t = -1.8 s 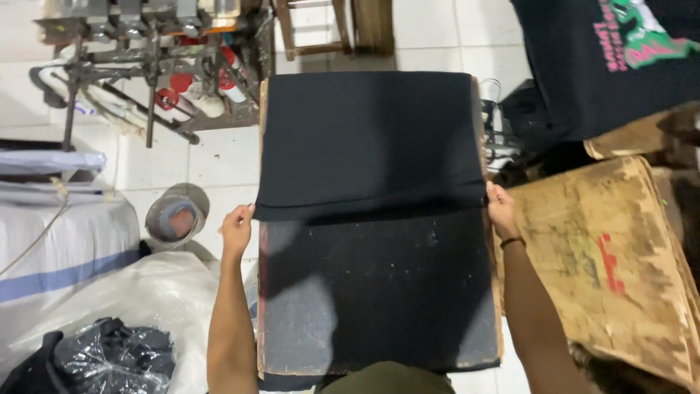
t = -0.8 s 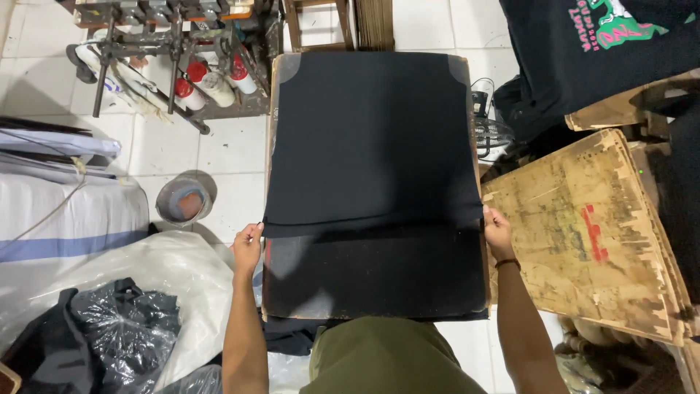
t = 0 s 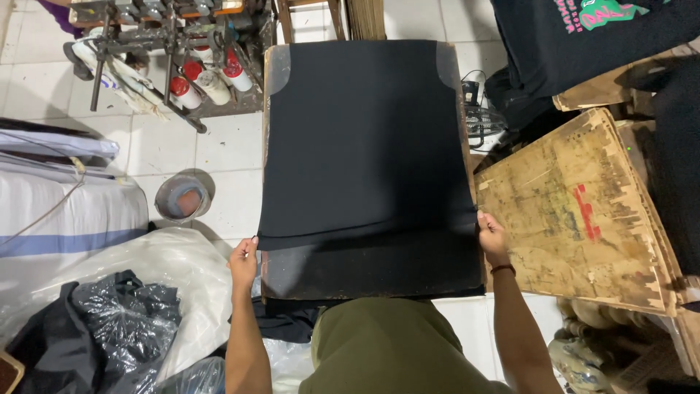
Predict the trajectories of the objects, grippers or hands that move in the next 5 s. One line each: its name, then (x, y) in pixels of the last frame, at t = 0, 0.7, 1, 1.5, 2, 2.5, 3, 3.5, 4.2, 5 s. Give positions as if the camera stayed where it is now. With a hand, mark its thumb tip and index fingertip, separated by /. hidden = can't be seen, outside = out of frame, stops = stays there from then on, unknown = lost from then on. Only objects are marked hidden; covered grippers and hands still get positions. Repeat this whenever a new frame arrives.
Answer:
black fabric shirt panel: (365, 138) (366, 138) (367, 141) (368, 142) (368, 146) (369, 148) (370, 154) (368, 158) (369, 164) (369, 167)
left hand: (255, 239)/(258, 249) (264, 245)/(267, 258) (264, 236)/(265, 245) (267, 222)/(270, 225) (268, 231)/(269, 234) (269, 244)/(271, 249) (269, 252)/(271, 258) (269, 261)/(269, 267) (267, 270)/(268, 276) (267, 275)/(268, 280)
right hand: (483, 211)/(475, 218) (483, 211)/(479, 216) (483, 206)/(476, 212) (485, 209)/(478, 218) (486, 216)/(480, 226) (489, 222)/(481, 231) (491, 228)/(483, 237) (491, 236)/(484, 244) (491, 246)/(486, 256) (493, 249)/(486, 258)

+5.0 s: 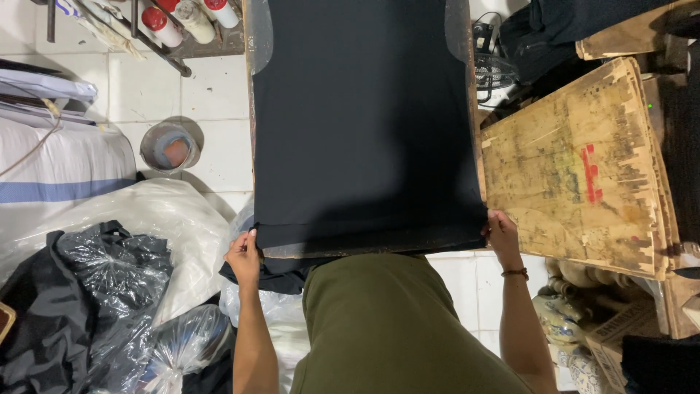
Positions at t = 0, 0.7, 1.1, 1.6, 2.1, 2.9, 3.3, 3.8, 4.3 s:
left hand: (254, 230)/(255, 235) (273, 246)/(258, 240) (272, 251)/(261, 249) (270, 258)/(258, 256) (271, 259)/(260, 258) (274, 262)/(263, 259) (270, 259)/(262, 257) (270, 258)/(261, 255) (270, 256)/(260, 251)
right hand: (492, 210)/(484, 218) (471, 221)/(475, 214) (475, 229)/(478, 221) (477, 233)/(480, 226) (487, 232)/(487, 224) (478, 241)/(479, 232) (481, 235)/(483, 233) (479, 234)/(480, 231) (484, 223)/(486, 224)

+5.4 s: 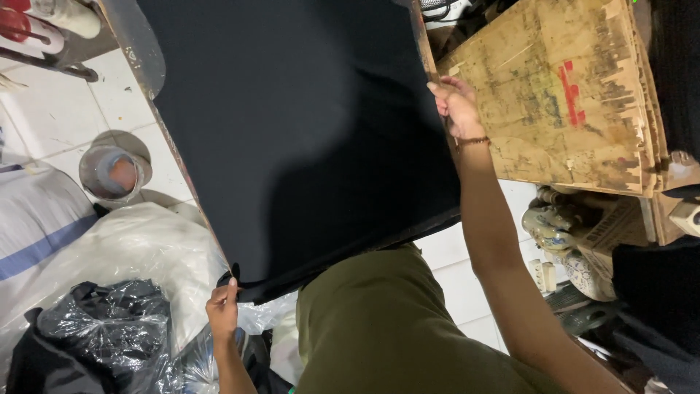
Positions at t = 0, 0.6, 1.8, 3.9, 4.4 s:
black fabric shirt panel: (301, 109) (306, 117) (284, 159) outside outside
left hand: (234, 281)/(243, 288) (252, 289)/(241, 290) (241, 301)/(234, 310) outside (139, 108)/(148, 120)
right hand: (431, 85)/(441, 80) (432, 72)/(454, 63) (340, 240)/(330, 229) outside outside/(433, 5)

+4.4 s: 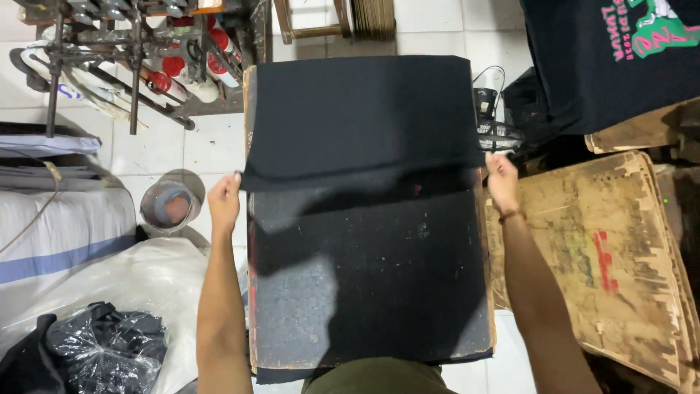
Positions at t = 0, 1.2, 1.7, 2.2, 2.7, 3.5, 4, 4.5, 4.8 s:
black fabric shirt panel: (363, 115) (356, 165) (358, 174) (362, 185) (364, 200) (363, 212) (364, 214) (364, 218) (363, 222)
left hand: (237, 177)/(239, 187) (246, 280)/(246, 280) (246, 284)/(249, 287) (245, 299)/(248, 303) (246, 311)/(250, 315) (249, 328)/(251, 336) (246, 334)/(248, 341) (244, 342)/(246, 348) (245, 348)/(247, 354)
right hand: (488, 153)/(485, 163) (476, 245)/(478, 242) (480, 257)/(482, 253) (491, 272)/(487, 272) (496, 293)/(490, 293) (499, 313)/(495, 311) (498, 317)/(493, 316) (498, 323)/(492, 323) (498, 325)/(492, 325)

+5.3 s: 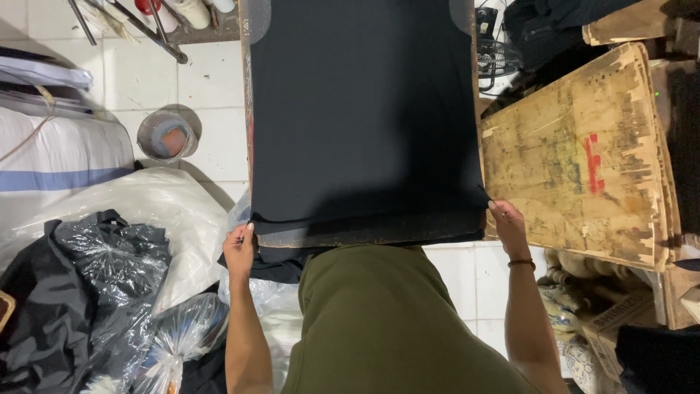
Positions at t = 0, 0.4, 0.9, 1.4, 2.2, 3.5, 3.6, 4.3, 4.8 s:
black fabric shirt panel: (362, 96) (364, 97) (363, 99) (362, 101) (362, 103) (357, 123) (356, 125) (361, 135) (364, 139)
left hand: (253, 225)/(256, 231) (252, 231)/(254, 236) (251, 236)/(253, 240) (250, 236)/(251, 239) (249, 241)/(250, 244) (270, 255)/(261, 252) (269, 256)/(260, 253) (325, 257)/(322, 237) (347, 259)/(340, 260)
right hand: (491, 202)/(486, 204) (492, 206)/(487, 208) (489, 208)/(485, 210) (488, 210)/(485, 211) (487, 217)/(483, 221) (479, 228)/(483, 222) (482, 227)/(486, 221) (443, 242)/(439, 222) (462, 247)/(470, 247)

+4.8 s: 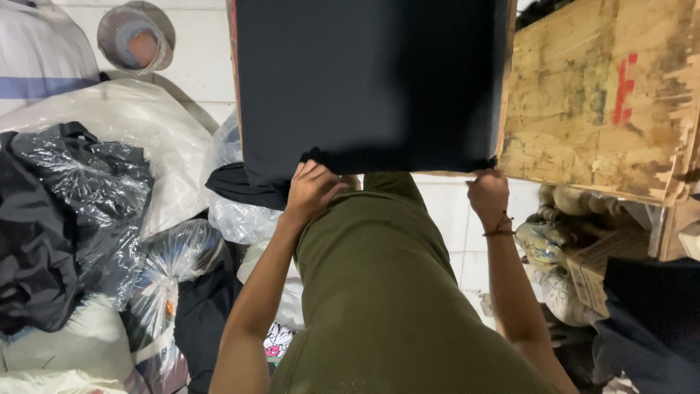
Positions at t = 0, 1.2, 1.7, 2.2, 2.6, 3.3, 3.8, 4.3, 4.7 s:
black fabric shirt panel: (369, 42) outside outside outside outside outside outside outside outside
left hand: (345, 183)/(338, 183) (483, 59)/(493, 25) (497, 17)/outside outside outside outside outside outside outside
right hand: (466, 176)/(474, 177) (497, 61)/(499, 68) (505, 44)/(506, 51) (501, 50)/(529, 53) (526, 19)/(539, 10) outside outside outside outside

